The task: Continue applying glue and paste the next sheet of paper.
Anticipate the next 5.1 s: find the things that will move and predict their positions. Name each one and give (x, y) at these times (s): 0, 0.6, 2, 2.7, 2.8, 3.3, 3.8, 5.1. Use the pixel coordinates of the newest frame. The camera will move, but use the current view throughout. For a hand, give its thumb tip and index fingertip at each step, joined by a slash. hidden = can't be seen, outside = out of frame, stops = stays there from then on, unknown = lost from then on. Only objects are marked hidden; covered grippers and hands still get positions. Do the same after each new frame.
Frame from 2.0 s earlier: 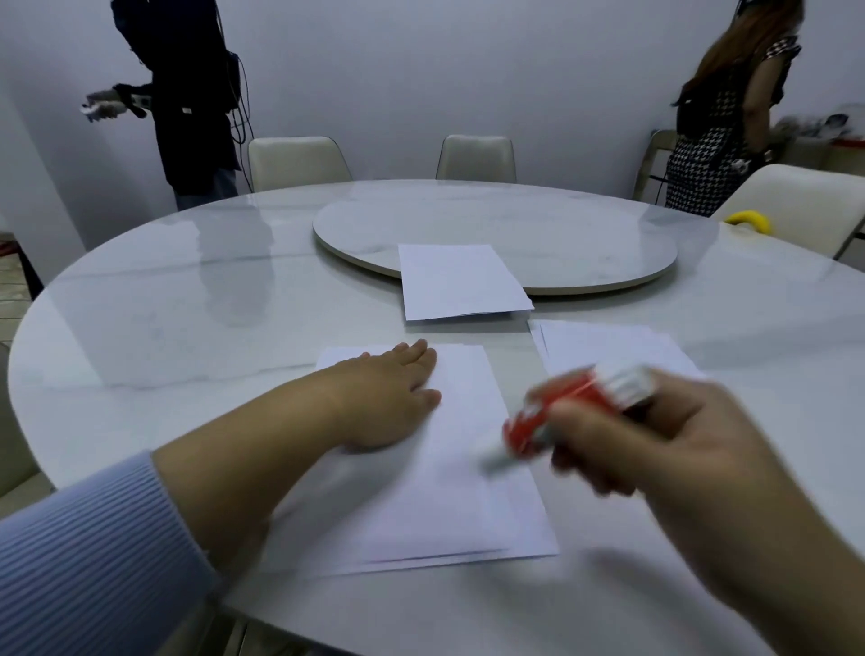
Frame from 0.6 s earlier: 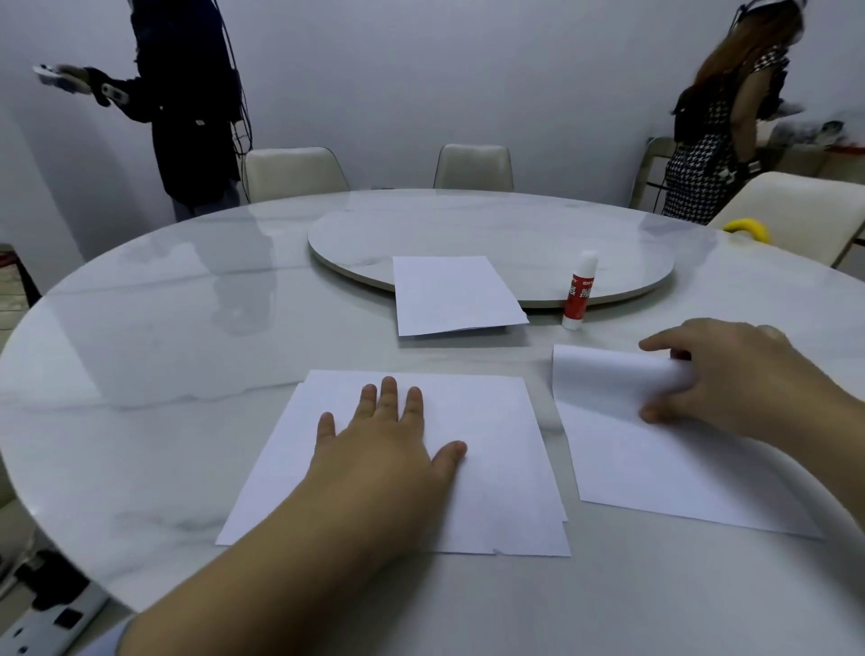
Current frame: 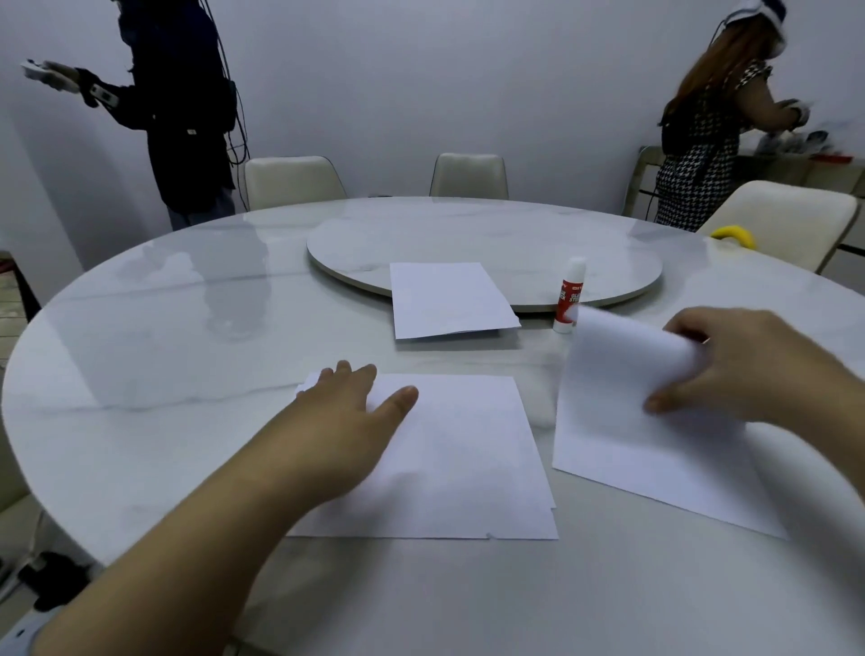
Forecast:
white paper sheet: (655, 413) (651, 410) (559, 259) (412, 441) (409, 445) (410, 455) stops
left hand: (410, 380)/(380, 353) (406, 402)/(369, 351) (484, 325)/(376, 225) (294, 464)/(306, 400) (308, 454)/(304, 402) (308, 461)/(308, 409) (303, 471)/(304, 411) (332, 495)/(322, 421)
right hand: (643, 412)/(656, 357) (641, 402)/(648, 324) (653, 271)/(616, 223) (507, 446)/(521, 445) (502, 451)/(518, 446) (507, 463)/(519, 458) (503, 464)/(523, 459) (514, 476)/(529, 450)

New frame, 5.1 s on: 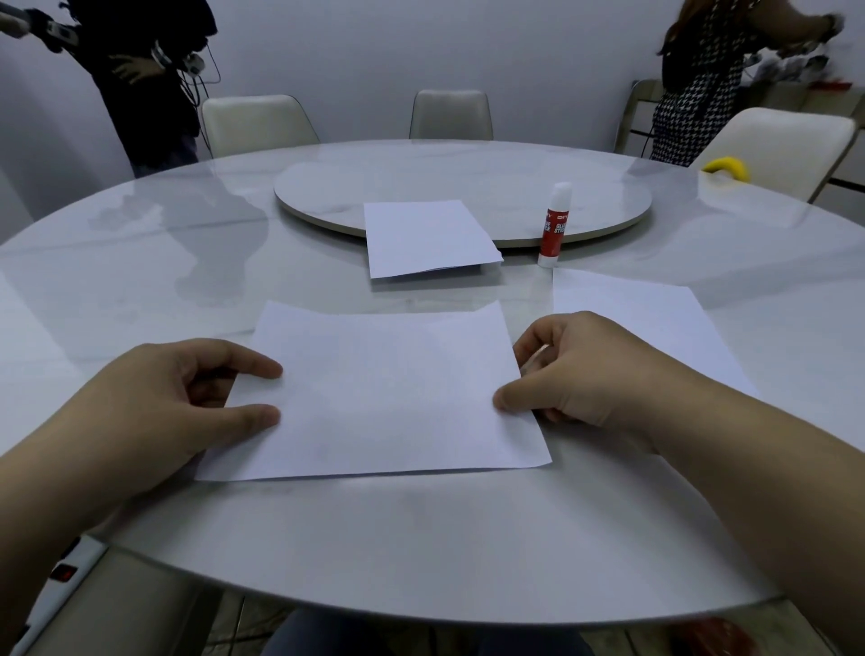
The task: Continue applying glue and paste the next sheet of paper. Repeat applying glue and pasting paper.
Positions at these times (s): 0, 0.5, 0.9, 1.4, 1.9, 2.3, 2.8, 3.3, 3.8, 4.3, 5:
red and white glue stick: (554, 226) (554, 226) (554, 226) (554, 226) (554, 226) (554, 226) (554, 226) (554, 226) (554, 226) (554, 226) (568, 173)
white paper sheet: (381, 391) (399, 390) (390, 393) (390, 393) (390, 393) (395, 392) (399, 406) (402, 405) (442, 157) (420, 237) (420, 237)
left hand: (298, 428)/(288, 358) (362, 339)/(356, 293) (376, 368)/(352, 311) (346, 384)/(301, 312) (344, 387)/(304, 308) (339, 388)/(306, 308) (351, 397)/(310, 309) (347, 375)/(307, 316) (312, 346)/(301, 310) (315, 344)/(304, 306) (344, 341)/(304, 296)
right hand: (495, 405)/(511, 379) (437, 325)/(428, 296) (410, 356)/(428, 307) (442, 361)/(463, 306) (435, 378)/(462, 292) (436, 375)/(447, 271) (442, 396)/(454, 329) (459, 354)/(476, 329) (523, 205)/(519, 193) (495, 220)/(512, 233) (555, 190)/(561, 191)

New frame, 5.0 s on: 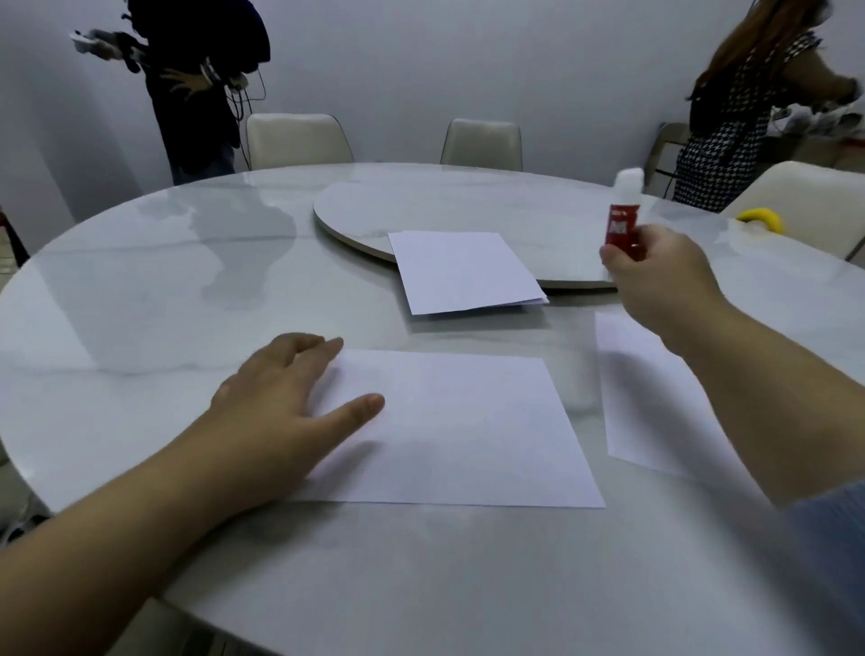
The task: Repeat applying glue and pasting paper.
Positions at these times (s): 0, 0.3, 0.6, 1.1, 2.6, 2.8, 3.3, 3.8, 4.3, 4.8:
red and white glue stick: (623, 223) (595, 308) (564, 324) (580, 297) (582, 301) (552, 316) (587, 450) (841, 318) (540, 333) (573, 414)
white paper sheet: (435, 426) (435, 426) (435, 426) (435, 426) (435, 426) (435, 426) (435, 426) (426, 437) (410, 423) (410, 423)
left hand: (395, 384)/(348, 327) (510, 377)/(495, 325) (511, 405)/(508, 352) (514, 408)/(511, 352) (511, 371)/(514, 322) (503, 381)/(515, 341) (506, 380)/(516, 341) (482, 398)/(530, 357) (501, 418)/(490, 357) (502, 418)/(492, 356)
right hand: (608, 239)/(611, 239) (600, 254)/(603, 272) (559, 275)/(569, 291) (569, 249)/(581, 260) (585, 255)/(581, 285) (549, 287)/(548, 305) (579, 414)/(579, 452) outside/(860, 269) (538, 295)/(537, 320) (556, 361)/(579, 400)

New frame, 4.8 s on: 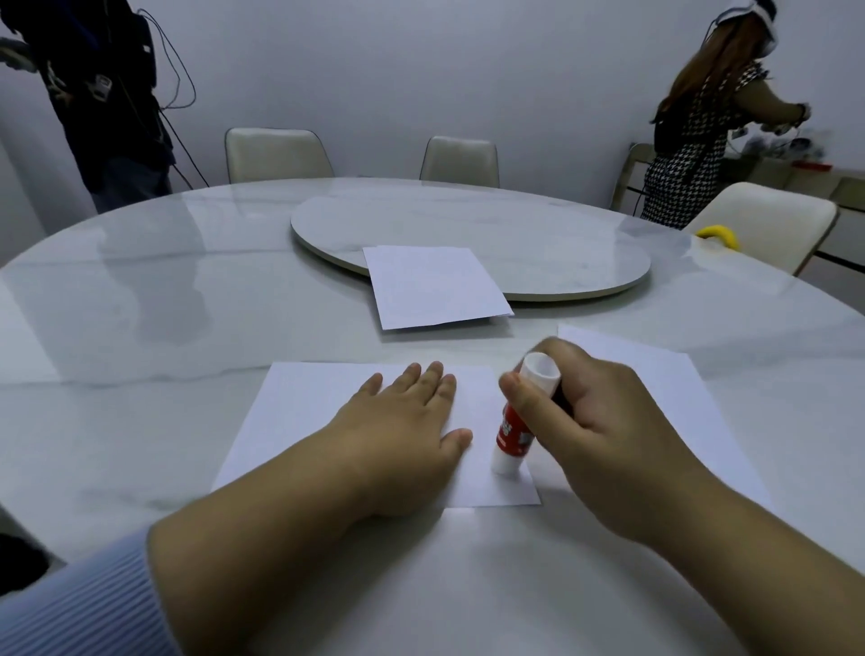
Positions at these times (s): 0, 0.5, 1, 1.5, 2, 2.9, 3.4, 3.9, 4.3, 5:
red and white glue stick: (520, 417) (649, 337) (480, 326) (500, 396) (667, 350) (537, 289) stops
white paper sheet: (378, 430) (410, 458) (415, 473) (415, 473) (411, 478) (477, 453) stops
white paper sheet: (669, 399) (669, 399) (669, 399) (669, 399) (669, 399) (669, 399) (754, 456) (653, 239) (488, 373) (453, 431)
left hand: (465, 423)/(458, 365) (425, 413)/(479, 362) (448, 412)/(443, 355) (451, 413)/(443, 355) (436, 409)/(398, 365) (457, 438)/(434, 362) (517, 428)/(496, 354) (566, 296)/(420, 173) (375, 388)/(373, 381) (357, 431)/(351, 421)
right hand: (505, 368)/(529, 404) (695, 271)/(670, 303) (477, 295)/(481, 316) (485, 348)/(508, 384) (718, 332)/(704, 366) (552, 287)/(587, 261) (768, 431)/(763, 413) (784, 226)/(734, 196) (592, 388)/(566, 376) (549, 431)/(566, 441)

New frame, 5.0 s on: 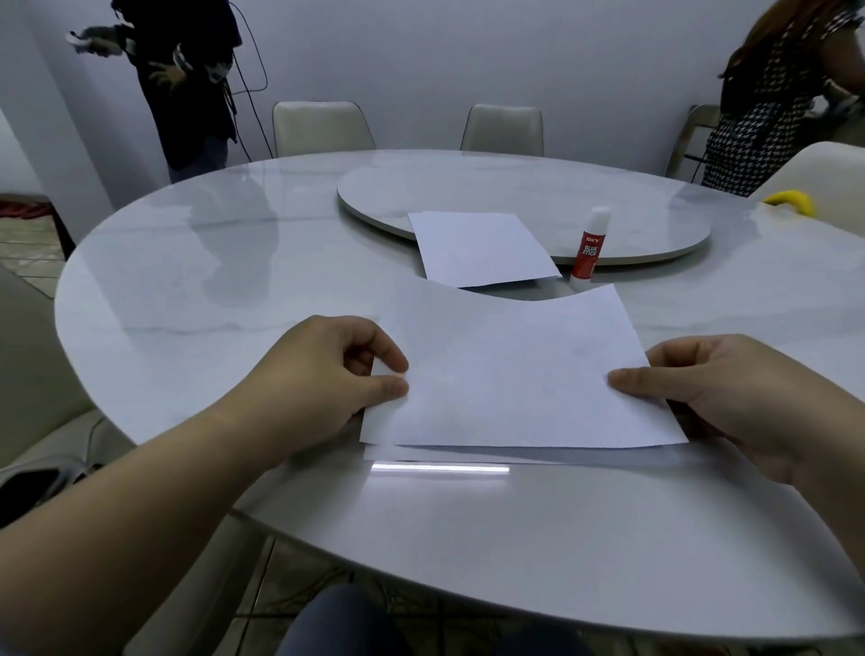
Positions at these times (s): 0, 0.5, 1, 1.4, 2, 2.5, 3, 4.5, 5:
white paper sheet: (511, 369) (516, 376) (514, 379) (516, 380) (517, 384) (517, 384) (513, 400) (505, 385) (505, 385)
left hand: (412, 376)/(407, 365) (417, 389)/(410, 377) (415, 407)/(409, 387) (417, 408)/(411, 388) (420, 420)/(416, 389) (416, 431)/(413, 396) (417, 429)/(418, 404) (457, 369)/(425, 309) (432, 245)/(398, 267)
right hand: (601, 383)/(619, 393) (607, 389)/(620, 400) (609, 394)/(619, 399) (611, 398)/(618, 401) (614, 402)/(620, 403) (616, 405)/(623, 407) (612, 406)/(630, 393) (602, 370)/(593, 326) (587, 347)/(627, 291)

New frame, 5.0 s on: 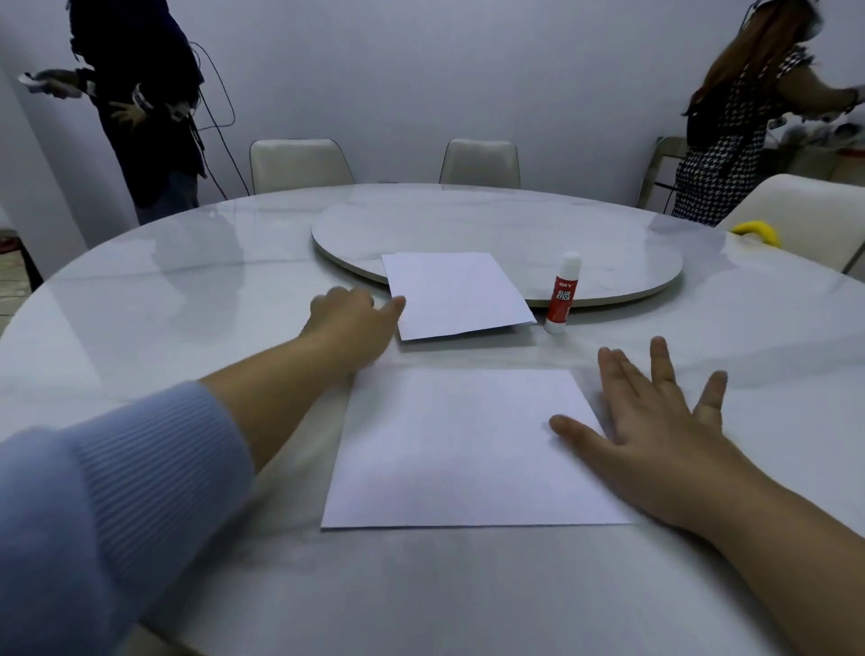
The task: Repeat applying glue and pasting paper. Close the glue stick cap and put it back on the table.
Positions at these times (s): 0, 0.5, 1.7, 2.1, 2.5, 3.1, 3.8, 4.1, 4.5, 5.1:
red and white glue stick: (562, 293) (562, 293) (562, 293) (562, 293) (562, 293) (562, 293) (562, 293) (568, 295) (481, 308) (466, 326)
white paper sheet: (456, 292) (431, 289) (483, 408) (479, 429) (477, 443) stops
left hand: (400, 296)/(368, 316) (392, 294)/(391, 281) (369, 361)/(366, 359) (372, 372)/(356, 365) (373, 392)/(355, 378) (372, 389)/(354, 376) (333, 328)/(335, 338) (335, 330)/(337, 338) (485, 272)/(509, 287) (466, 305)/(490, 299)
right hand: (561, 406)/(600, 340) (618, 355)/(612, 336) (575, 378)/(566, 364) (573, 397)/(584, 373) (562, 405)/(582, 380) (564, 403)/(587, 382) (544, 308)/(572, 297) (552, 303)/(561, 306) (483, 333)/(458, 343) (459, 380)/(451, 378)

